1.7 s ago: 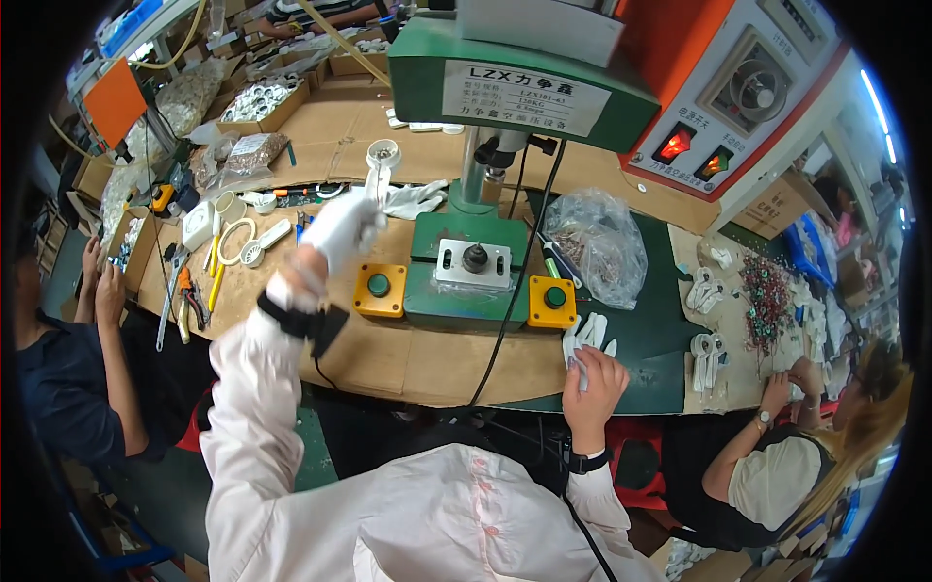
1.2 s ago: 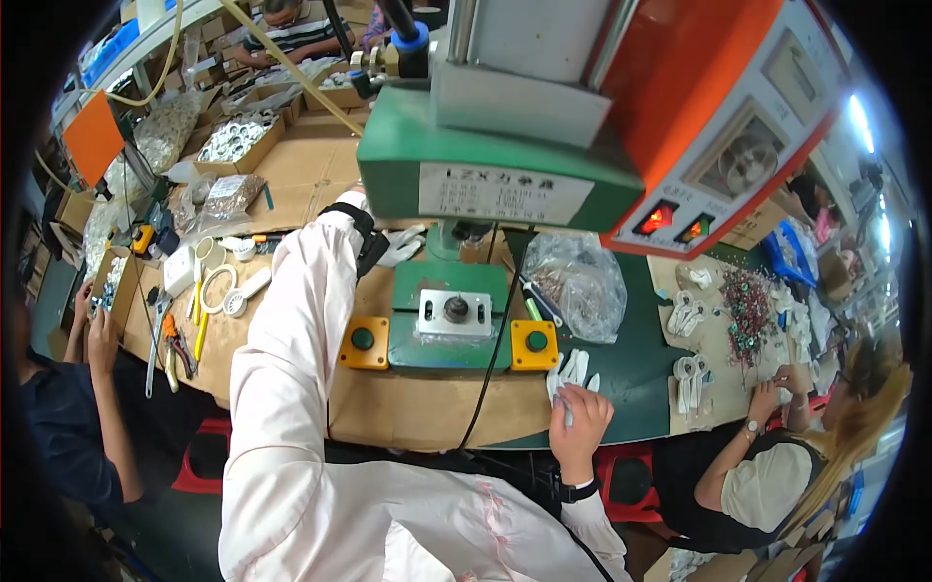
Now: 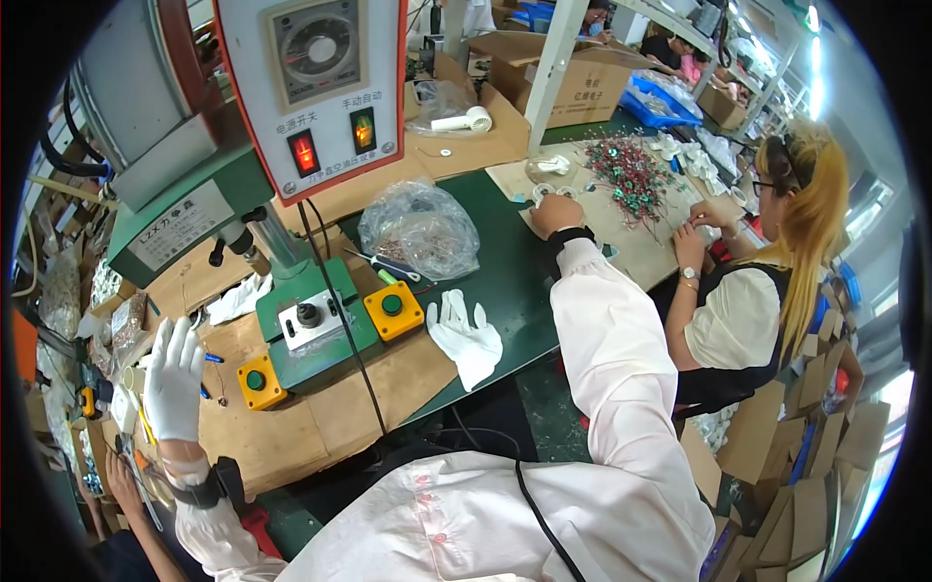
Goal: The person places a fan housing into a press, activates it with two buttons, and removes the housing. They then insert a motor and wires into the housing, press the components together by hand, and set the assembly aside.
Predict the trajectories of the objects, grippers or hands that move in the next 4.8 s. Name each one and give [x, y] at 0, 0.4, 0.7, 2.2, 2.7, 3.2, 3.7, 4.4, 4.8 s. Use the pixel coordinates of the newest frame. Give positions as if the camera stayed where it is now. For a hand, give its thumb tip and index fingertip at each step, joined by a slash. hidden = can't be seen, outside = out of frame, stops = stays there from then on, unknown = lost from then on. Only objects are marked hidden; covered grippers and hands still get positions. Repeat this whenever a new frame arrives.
white fan housing with motor and wires: [543, 199] [511, 230] [499, 284] [369, 400] [371, 409] [375, 407] [375, 407] [366, 398] [362, 398]
white fan housing with motor and wires: [564, 196] [533, 220] [523, 273] [459, 332] stops
left hand: [158, 350]/[168, 320] [158, 382]/[170, 345] [175, 407]/[185, 364] [326, 377]/[355, 346] [337, 384]/[364, 353] [340, 379]/[368, 354] [340, 377]/[372, 362] [326, 373]/[358, 350] [329, 375]/[354, 347]
right hand: [533, 212]/[545, 210] [515, 248]/[528, 244] [505, 307]/[525, 297] [397, 391]/[387, 383] [377, 386]/[360, 377] [374, 391]/[362, 377] [374, 392]/[366, 382] [383, 387]/[362, 361] [376, 400]/[341, 361]

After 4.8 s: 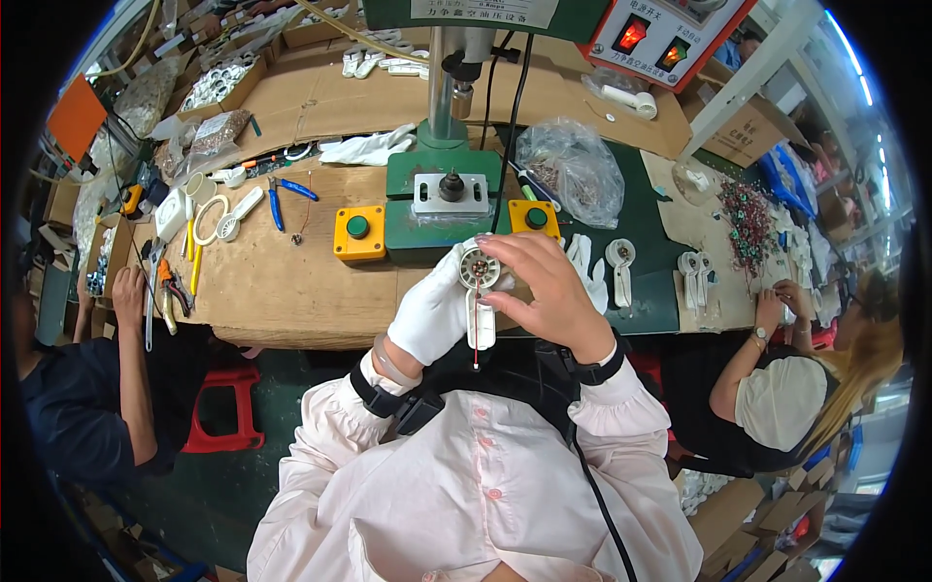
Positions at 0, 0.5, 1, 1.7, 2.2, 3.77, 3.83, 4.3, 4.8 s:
white fan housing with motor and wires: [481, 291] [477, 295] [470, 286] [469, 287] [476, 298] [481, 301] [481, 301] [473, 295] [455, 186]
right hand: [489, 300]/[483, 244] [507, 278]/[495, 253] [483, 350]/[474, 345] [482, 351]/[476, 340] [513, 275]/[504, 259] [487, 289]/[481, 275] [487, 290]/[480, 275] [481, 284]/[471, 248] [457, 175]/[456, 138]

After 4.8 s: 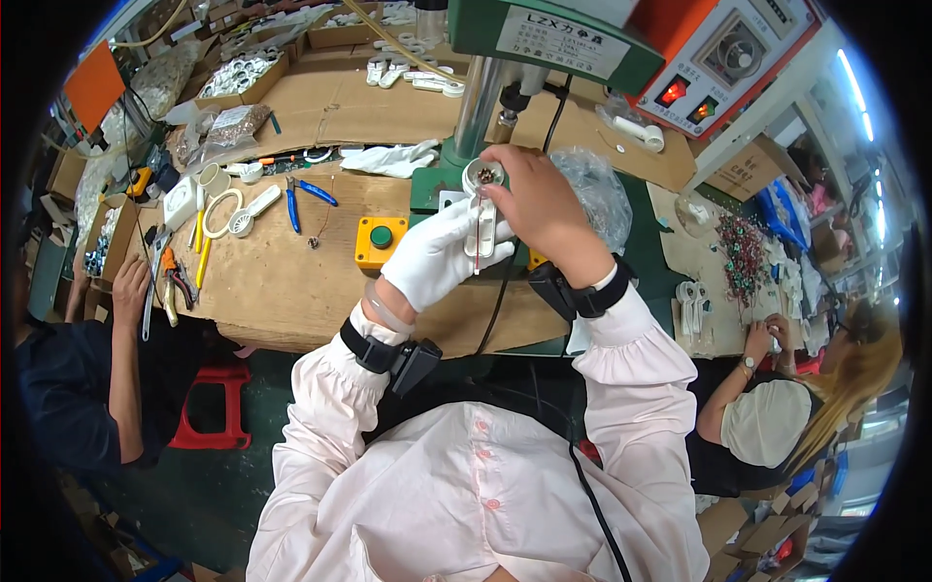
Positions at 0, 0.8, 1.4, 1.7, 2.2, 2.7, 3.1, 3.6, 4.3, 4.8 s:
left hand: [462, 208]/[489, 198] [410, 270]/[397, 241] [372, 261]/[350, 233] [348, 267]/[324, 243] [352, 270]/[330, 245] stops
right hand: [484, 195]/[486, 160] [568, 250]/[567, 222] [600, 230]/[596, 220] [591, 227]/[589, 226] [600, 221]/[600, 221] [531, 207]/[529, 203] [491, 184]/[492, 181] [488, 188]/[485, 184] [546, 270]/[553, 236] [544, 299]/[556, 269]

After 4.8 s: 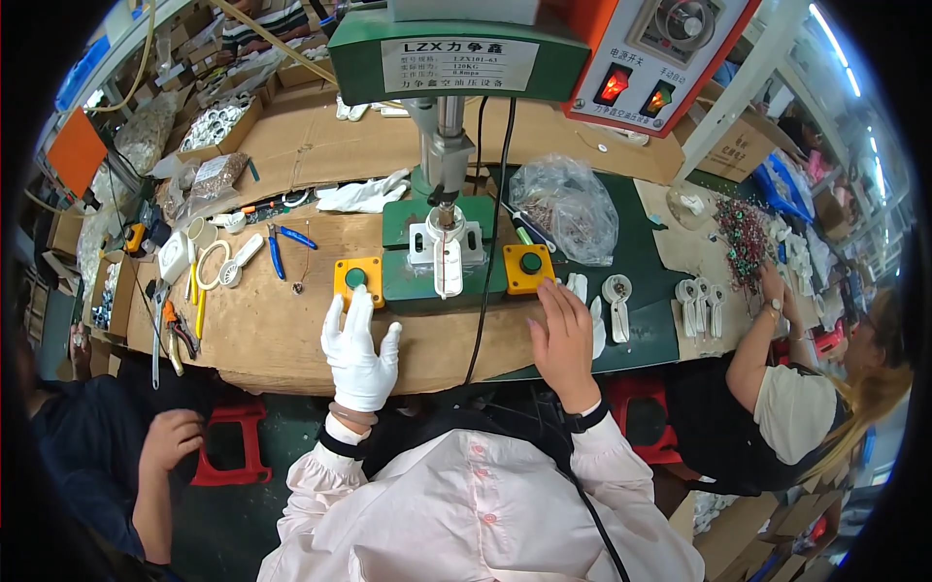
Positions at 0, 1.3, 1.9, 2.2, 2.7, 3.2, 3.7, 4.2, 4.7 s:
white fan housing with motor and wires: [447, 249] [449, 241] [468, 253] [442, 241] [341, 160] [352, 130] stops
white fan housing with motor and wires: [617, 306] [617, 306] [617, 306] [617, 306] [617, 306] [617, 306] [562, 314] [491, 340] [491, 351]
left hand: [394, 328]/[369, 294] [459, 270]/[471, 265] [474, 287]/[485, 275] [446, 271]/[457, 265] [342, 182]/[339, 180] [294, 168]/[310, 161] [473, 303]/[513, 292] [455, 307]/[494, 302] [460, 319]/[491, 311]
right hand: [533, 321]/[541, 289] [535, 335]/[537, 324] unknown

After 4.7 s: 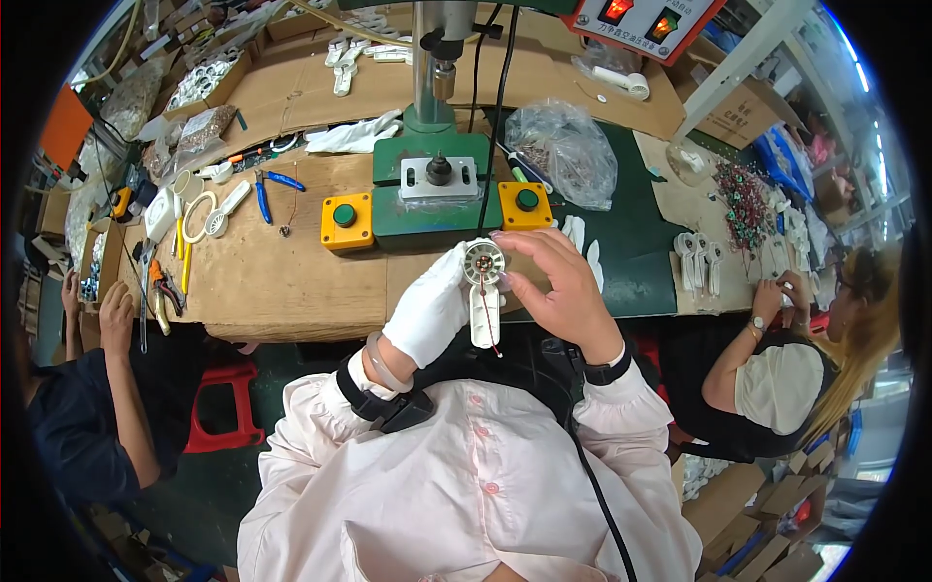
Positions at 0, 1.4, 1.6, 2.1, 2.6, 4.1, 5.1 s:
white fan housing with motor and wires: [485, 288] [441, 179] stops
left hand: [453, 255]/[484, 247] [413, 211]/[438, 195] [372, 239]/[352, 209] [367, 244]/[344, 211] [305, 260]/[278, 236] [311, 259]/[286, 239] [320, 259]/[294, 233]
right hand: [511, 278]/[503, 242] [477, 171]/[475, 129] [525, 212]/[529, 175] [528, 225]/[533, 195] [577, 187]/[575, 186] [479, 153]/[475, 144] [492, 159]/[478, 139]

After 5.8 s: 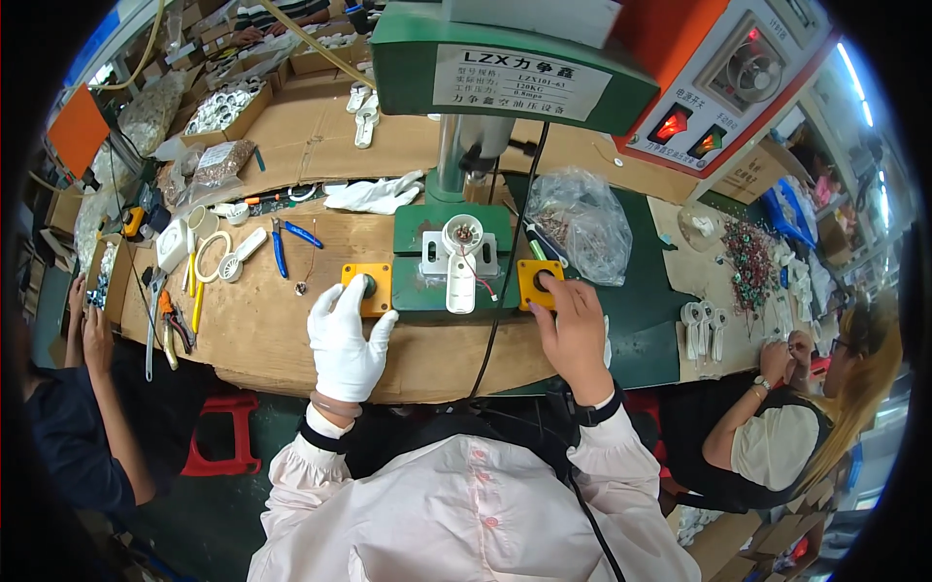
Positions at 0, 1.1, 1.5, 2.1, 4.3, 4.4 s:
left hand: [382, 320]/[357, 280] [418, 301]/[418, 279] [434, 290]/[464, 285] [472, 291]/[487, 293] [288, 278]/[313, 243] [289, 293]/[314, 253]
right hand: [541, 310]/[548, 278] [561, 345]/[573, 323] [559, 345]/[570, 326] [559, 346]/[568, 328] [679, 329]/[695, 326] [686, 329]/[701, 327]

